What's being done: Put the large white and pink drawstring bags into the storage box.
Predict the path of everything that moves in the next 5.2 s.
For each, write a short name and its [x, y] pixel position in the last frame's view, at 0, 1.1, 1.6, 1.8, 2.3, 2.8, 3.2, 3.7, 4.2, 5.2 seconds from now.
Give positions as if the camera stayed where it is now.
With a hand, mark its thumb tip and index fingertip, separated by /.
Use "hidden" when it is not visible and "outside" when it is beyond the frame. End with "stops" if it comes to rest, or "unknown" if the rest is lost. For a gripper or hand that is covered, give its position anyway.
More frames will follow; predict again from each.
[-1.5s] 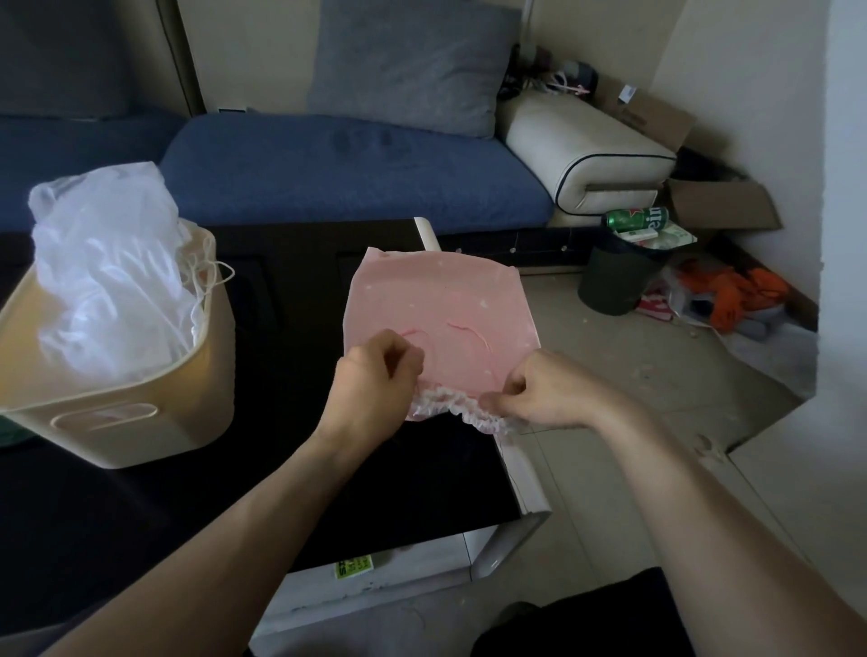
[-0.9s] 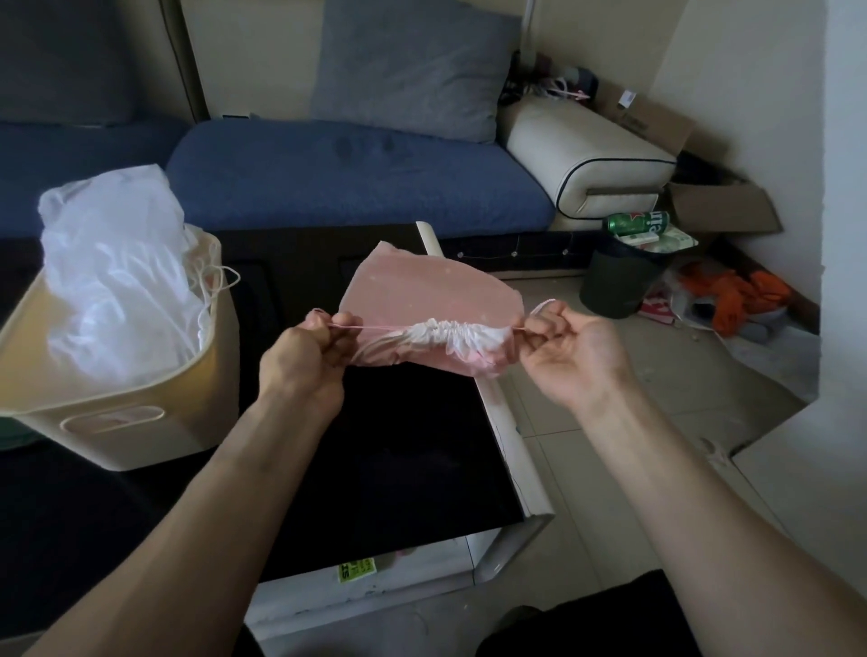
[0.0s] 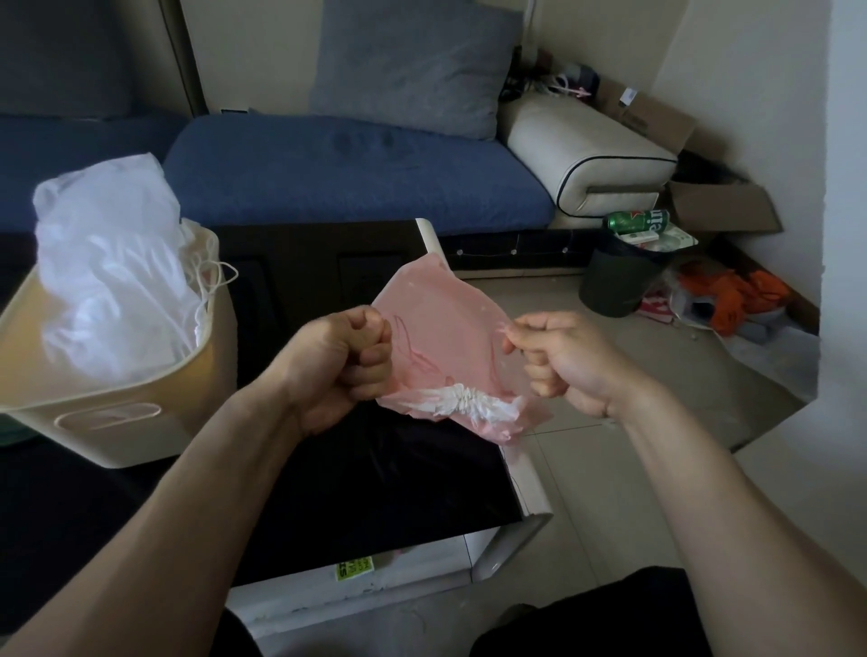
pink drawstring bag: [450, 347] [451, 358] [461, 359] [463, 367] [462, 375] [464, 375] [468, 382] [486, 413] [484, 419] [496, 418]
left hand: [375, 363]/[367, 344] [429, 357]/[408, 395] [440, 348]/[442, 352] [439, 357]/[448, 357] [472, 394]/[449, 365] [447, 402]/[445, 387] [455, 392]/[472, 361] [465, 409]/[489, 404] [477, 415]/[483, 399] [437, 357]/[426, 361]
right hand: [504, 329]/[506, 352] [441, 337]/[433, 387] [434, 337]/[445, 387] [439, 334]/[437, 387] [476, 311]/[452, 356] [494, 305]/[474, 346] [480, 330]/[468, 361] [454, 354]/[446, 392] [444, 355]/[440, 392] [455, 332]/[435, 337]

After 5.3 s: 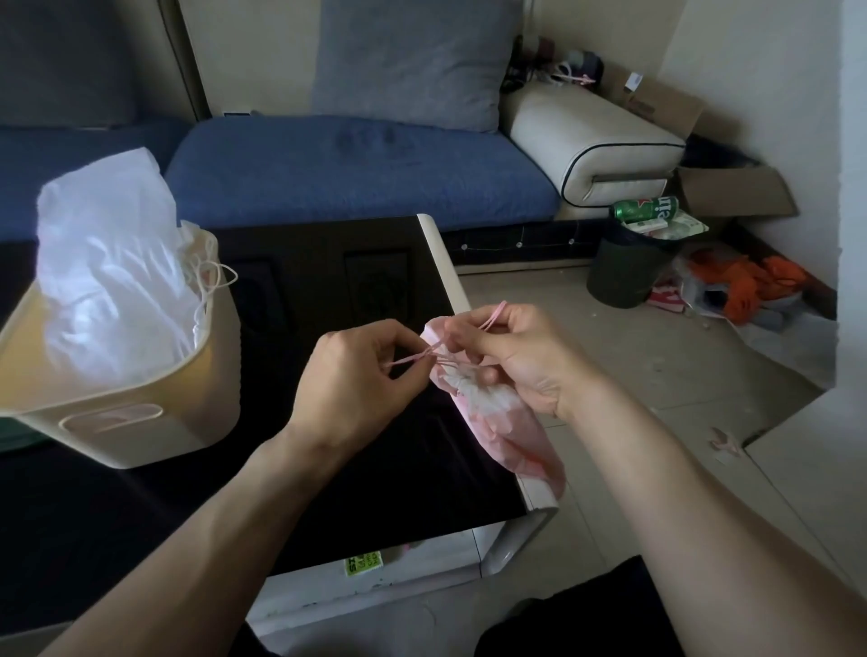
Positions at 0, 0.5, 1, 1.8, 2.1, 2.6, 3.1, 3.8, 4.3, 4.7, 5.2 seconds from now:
pink drawstring bag: [494, 413] [496, 413] [488, 412] [488, 419] [472, 396] [465, 381] [438, 328] [359, 334] [363, 327] [355, 319] [371, 322]
left hand: [434, 356]/[427, 348] [430, 346]/[438, 339] [438, 376]/[449, 393] [436, 369]/[438, 387] [379, 328]/[384, 340] [340, 307]/[339, 318] [348, 299]/[385, 311] [350, 355]/[338, 380] [366, 373]/[364, 357] [399, 397]/[403, 380] [385, 392]/[383, 397]
right hand: [449, 331]/[440, 332] [441, 343]/[448, 343] [451, 322]/[453, 335] [435, 397]/[465, 420] [516, 265]/[541, 316] [521, 317]/[553, 346] [461, 396]/[457, 401] [494, 346]/[487, 339] [421, 413]/[410, 391] [422, 399]/[417, 393] [415, 396]/[420, 397]

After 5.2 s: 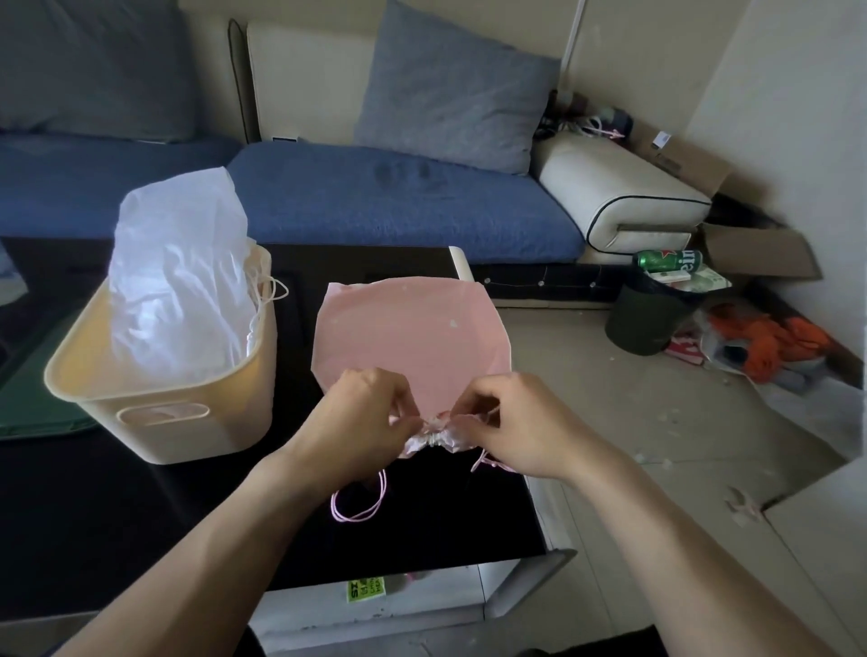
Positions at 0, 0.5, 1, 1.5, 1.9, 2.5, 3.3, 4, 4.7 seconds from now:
pink drawstring bag: [412, 345] [418, 343] [414, 340] [410, 342] [416, 340] [423, 350] [423, 351] [426, 347] [430, 343]
left hand: [419, 414]/[417, 419] [417, 371]/[412, 372] [429, 359]/[425, 395] [432, 369]/[446, 388] [450, 392]/[469, 400] [469, 411]/[470, 448] [454, 390]/[447, 423] [459, 392]/[458, 408] [424, 337]/[448, 362]
right hand: [447, 421]/[451, 423] [491, 396]/[495, 400] [485, 401]/[482, 405] [458, 400]/[465, 414] [469, 367]/[479, 394] [475, 392]/[491, 388] [456, 413]/[462, 411] [475, 375]/[481, 386] [451, 400]/[466, 387]

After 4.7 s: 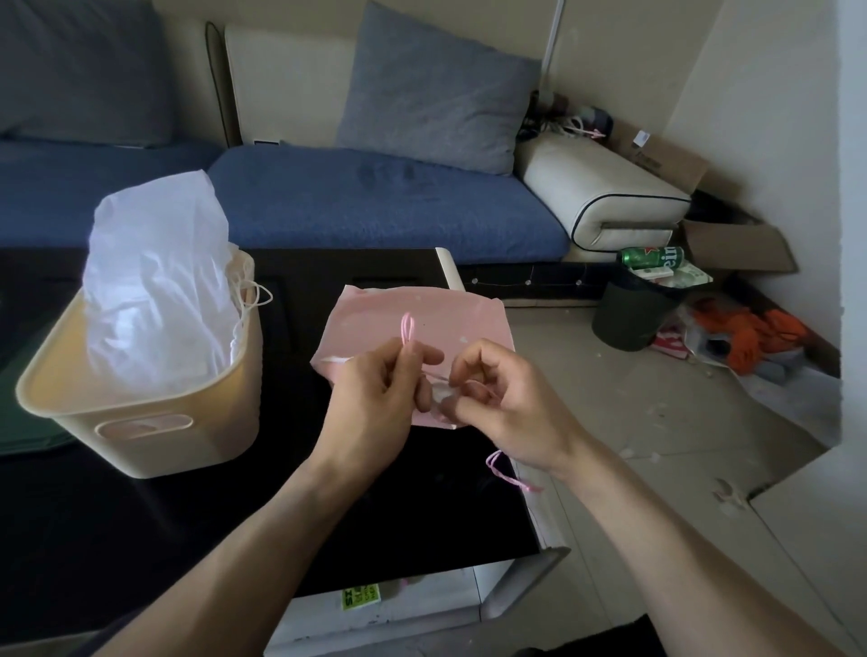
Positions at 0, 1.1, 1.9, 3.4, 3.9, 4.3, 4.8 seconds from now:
pink drawstring bag: [417, 345] [418, 344] [419, 346] [430, 350] [457, 374] [438, 388] [408, 409]
left hand: [411, 340]/[436, 364] [422, 379]/[433, 371] [426, 381]/[432, 405] [365, 327]/[372, 348] [346, 345]/[358, 346] [343, 320]/[352, 336] [384, 356]/[357, 380]
right hand: [440, 402]/[454, 389] [444, 399]/[453, 404] [436, 418]/[437, 399] [482, 430]/[500, 437] [429, 435]/[440, 444] [441, 406]/[439, 433] [497, 334]/[475, 376]

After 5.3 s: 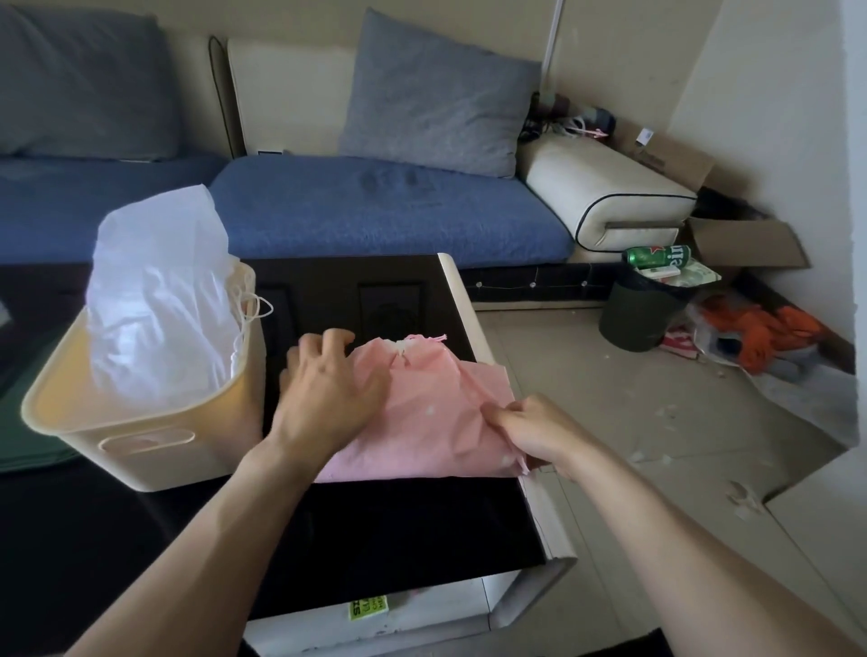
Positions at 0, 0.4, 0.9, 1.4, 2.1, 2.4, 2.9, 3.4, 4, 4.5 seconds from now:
pink drawstring bag: [413, 413] [404, 419] [400, 411] [397, 394] [420, 380] [312, 260] [161, 235] [153, 279] [189, 336] [206, 374]
white drawstring bag: [163, 295] [163, 295] [163, 295] [163, 295] [163, 295] [163, 295] hidden hidden [107, 279] hidden
left hand: [383, 358]/[350, 334] [443, 449]/[431, 391] [448, 468]/[445, 396] [426, 449]/[436, 423] [370, 338]/[372, 346] [242, 318]/[149, 149] [136, 340]/[71, 263] [116, 326]/[61, 327] [185, 384]/[182, 277] [200, 391]/[199, 294]
right hand: [480, 403]/[497, 434] [490, 428]/[507, 423] [410, 466]/[422, 402] [483, 436]/[450, 419] [444, 377]/[445, 347] [353, 224]/[368, 234] [210, 267]/[198, 253] [209, 309]/[221, 291] [241, 298]/[229, 229] [220, 352]/[197, 314]

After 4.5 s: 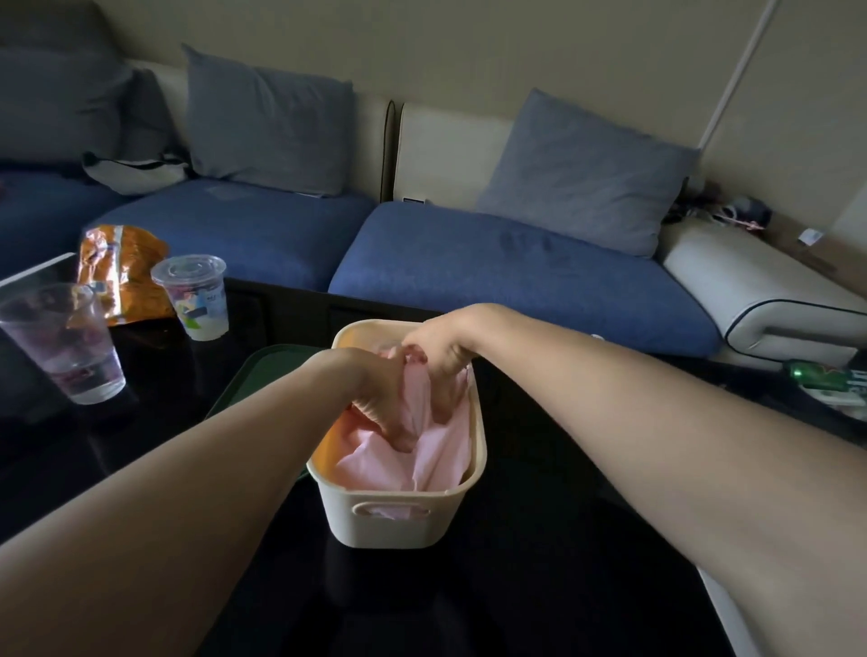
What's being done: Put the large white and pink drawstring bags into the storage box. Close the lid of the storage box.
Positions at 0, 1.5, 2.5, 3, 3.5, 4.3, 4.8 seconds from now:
pink drawstring bag: [410, 433] [405, 443] [453, 398] [460, 393] [490, 422] [550, 493] [550, 493]
cream storage box: [396, 461] [396, 461] [473, 443] [484, 438] [519, 483] stops
dark green box lid: [264, 386] [264, 386] [264, 386] [291, 385] [464, 317] [523, 401] [543, 384]
left hand: [412, 454]/[403, 349] [362, 498]/[394, 399] [358, 361]/[342, 348] [304, 407]/[296, 406] [330, 247]/[344, 295] [446, 331]/[436, 333] [484, 307]/[478, 318]
right hand: [440, 421]/[407, 372] [431, 449]/[414, 373] [460, 447]/[450, 391] [485, 447]/[457, 392] [524, 453]/[515, 403] [606, 450]/[629, 421] [629, 400]/[639, 400]

